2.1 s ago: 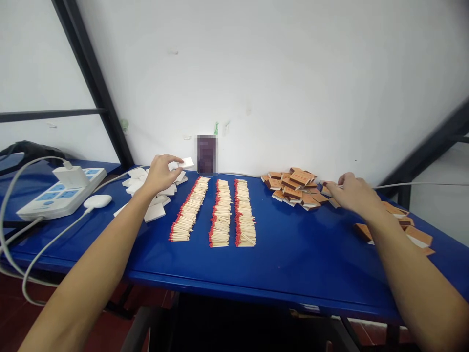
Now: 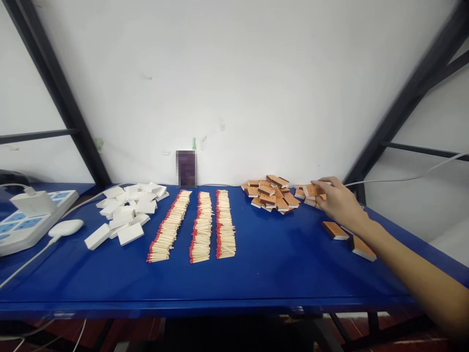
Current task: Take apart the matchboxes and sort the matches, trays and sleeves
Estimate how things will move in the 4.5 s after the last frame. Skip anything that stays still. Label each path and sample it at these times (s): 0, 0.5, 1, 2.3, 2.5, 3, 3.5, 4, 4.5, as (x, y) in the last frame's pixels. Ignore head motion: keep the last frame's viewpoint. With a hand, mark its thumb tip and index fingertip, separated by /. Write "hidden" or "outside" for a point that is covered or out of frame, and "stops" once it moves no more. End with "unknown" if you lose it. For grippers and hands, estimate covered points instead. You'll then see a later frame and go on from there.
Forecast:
orange matchbox sleeve: (312, 191) (243, 204) (220, 195) (208, 201) (208, 203) (215, 201) (228, 180) (293, 195) (293, 201)
white matchbox tray: hidden (231, 205) (211, 197) (201, 202) (202, 204) (204, 203) (205, 200) (175, 176) hidden
right hand: (316, 194)/(307, 185) (243, 210)/(235, 199) (227, 200)/(218, 192) (208, 205)/(203, 202) (209, 207)/(203, 202) (216, 204)/(210, 201) (228, 180)/(228, 179) (290, 193)/(296, 192) (323, 218)/(322, 216)

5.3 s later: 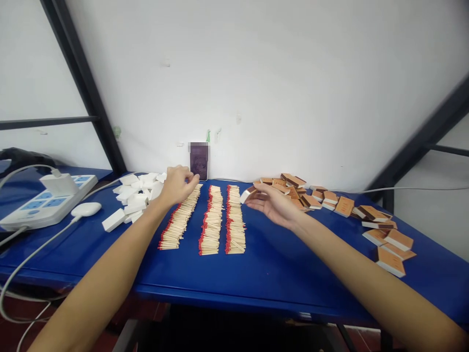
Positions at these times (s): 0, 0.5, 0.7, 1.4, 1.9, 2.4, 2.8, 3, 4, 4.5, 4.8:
orange matchbox sleeve: (251, 194) (224, 196) (224, 198) (221, 206) (226, 205) (225, 205) (228, 204) (230, 202) (318, 180) (302, 194) hidden
white matchbox tray: (244, 197) (215, 195) (216, 198) (210, 205) (213, 204) (212, 205) (211, 205) (212, 204) (171, 174) hidden hidden
left hand: (197, 176)/(188, 187) (219, 194)/(220, 193) (219, 199)/(221, 197) (210, 210)/(212, 202) (209, 209)/(212, 201) (209, 209)/(210, 202) (205, 209)/(207, 203) (208, 209)/(209, 203) (175, 176)/(170, 171) (179, 174)/(174, 170) (184, 173)/(183, 171)
right hand: (253, 185)/(253, 190) (230, 193)/(235, 198) (230, 198)/(235, 199) (227, 211)/(226, 206) (233, 210)/(232, 203) (233, 210)/(232, 205) (236, 208)/(233, 204) (237, 204)/(236, 201) (321, 181)/(326, 183) (296, 197)/(301, 194) (339, 197)/(342, 206)

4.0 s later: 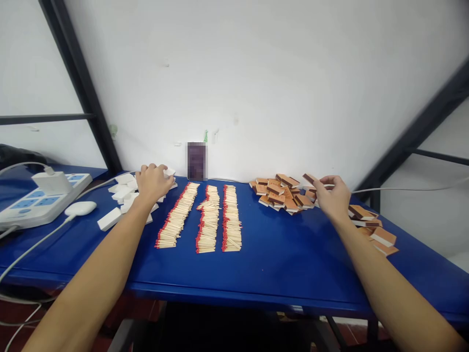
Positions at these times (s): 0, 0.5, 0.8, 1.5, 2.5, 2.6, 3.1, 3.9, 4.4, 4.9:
orange matchbox sleeve: (311, 180) (294, 194) hidden hidden hidden hidden hidden hidden hidden hidden
orange matchbox sleeve: (384, 237) (384, 237) (382, 231) (378, 220) (252, 201) (252, 198) (243, 196) (209, 166) (198, 180) (200, 187)
white matchbox tray: hidden hidden hidden hidden hidden hidden hidden (200, 164) (191, 180) (189, 187)
left hand: (172, 175)/(167, 170) (176, 173)/(171, 169) (181, 173)/(180, 171) (174, 174)/(173, 176) (178, 181)/(176, 182) (186, 178)/(185, 180) (218, 189)/(224, 182) (196, 170)/(202, 157) (190, 182)/(197, 177) (182, 186)/(190, 182)
right hand: (313, 182)/(318, 183) (290, 197)/(295, 194) (330, 196)/(332, 205) (355, 217)/(361, 215) (256, 203)/(249, 192) (257, 201)/(250, 191) (251, 202)/(238, 188) (199, 176)/(199, 168) (198, 190)/(197, 182) (201, 195)/(202, 192)

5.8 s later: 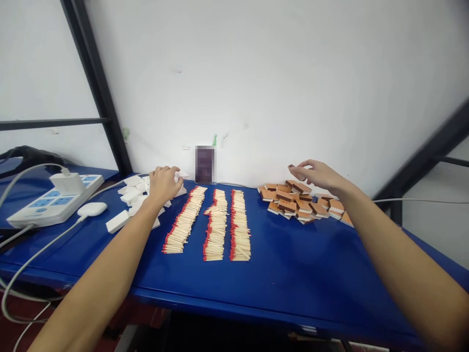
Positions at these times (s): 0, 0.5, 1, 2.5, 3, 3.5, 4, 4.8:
orange matchbox sleeve: (295, 170) (305, 190) (309, 203) hidden hidden hidden hidden hidden
orange matchbox sleeve: hidden hidden hidden (365, 267) (258, 196) (218, 181) (216, 178) (219, 185)
white matchbox tray: hidden hidden hidden hidden hidden (212, 183) (208, 181) (219, 195)
left hand: (181, 177)/(179, 172) (189, 177)/(193, 182) (191, 177)/(194, 184) (190, 184)/(186, 194) (198, 176)/(202, 181) (216, 190)/(219, 179) (212, 187)/(214, 170) (220, 197)/(224, 176)
right hand: (289, 168)/(296, 172) (301, 193)/(309, 194) (303, 201)/(308, 199) (358, 269)/(349, 254) (251, 204)/(251, 186) (213, 188)/(220, 178) (217, 180)/(222, 177) (218, 184)/(214, 180)

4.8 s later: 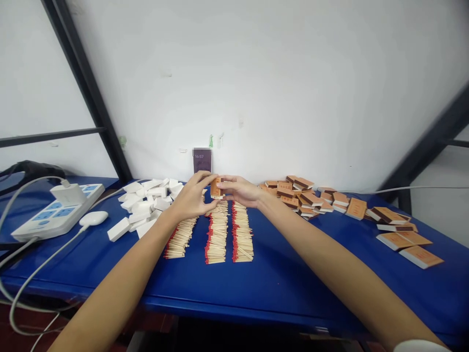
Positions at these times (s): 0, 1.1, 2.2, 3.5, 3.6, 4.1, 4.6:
orange matchbox sleeve: (216, 187) (228, 190) (265, 163) hidden hidden hidden hidden
white matchbox tray: (218, 197) (221, 190) (198, 178) (175, 188) (176, 188) hidden hidden
orange matchbox sleeve: hidden hidden hidden (343, 196) (341, 196) (295, 185) (247, 214)
white matchbox tray: hidden hidden hidden hidden hidden (306, 185) (234, 215)
left hand: (219, 198)/(222, 177) (217, 192)/(222, 190) (194, 181)/(194, 177) (180, 189)/(176, 187) (183, 188)/(180, 188) (194, 189)/(194, 190) (239, 183)/(244, 180)
right hand: (216, 186)/(212, 182) (226, 199)/(225, 191) (263, 169)/(265, 167) (339, 200)/(337, 190) (337, 200)/(337, 194) (303, 185)/(292, 174) (254, 216)/(243, 204)

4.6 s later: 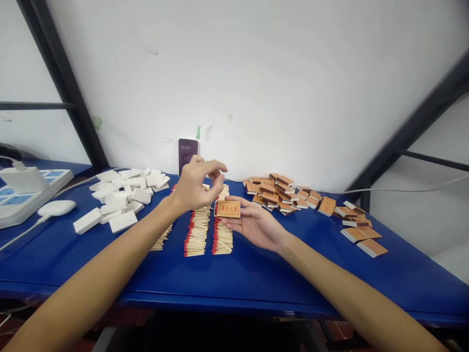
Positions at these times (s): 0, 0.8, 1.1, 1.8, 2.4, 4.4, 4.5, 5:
orange matchbox sleeve: (229, 208) (234, 211) (231, 209) (234, 212) (249, 209) (255, 202) stops
white matchbox tray: (216, 208) (222, 210) (220, 209) (221, 212) (226, 212) (156, 172) hidden hidden
left hand: (223, 176)/(228, 174) (223, 214)/(227, 210) (220, 216)/(226, 210) (221, 216)/(223, 209) (219, 215)/(222, 209) (157, 164)/(153, 162) (160, 163)/(156, 161) (171, 164)/(170, 165)
right hand: (236, 210)/(226, 198) (235, 221)/(230, 202) (233, 218)/(233, 203) (239, 219)/(237, 210) (255, 216)/(254, 208) (316, 197)/(316, 195) (312, 196)/(311, 194) (303, 194)/(298, 192)

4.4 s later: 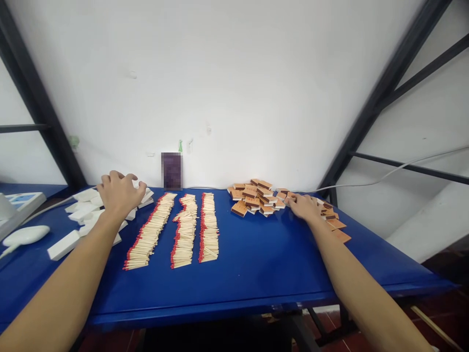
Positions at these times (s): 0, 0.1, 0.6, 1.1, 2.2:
orange matchbox: (290, 198) (290, 198) (283, 198) (289, 186) (214, 203)
left hand: (140, 181)/(135, 179) (142, 180)/(139, 178) (154, 180)/(153, 181) (164, 181)/(163, 188) (205, 210)/(214, 195)
right hand: (291, 199)/(292, 197) (289, 199)/(288, 196) (280, 198)/(277, 196) (286, 187)/(286, 182) (221, 204)/(217, 196)

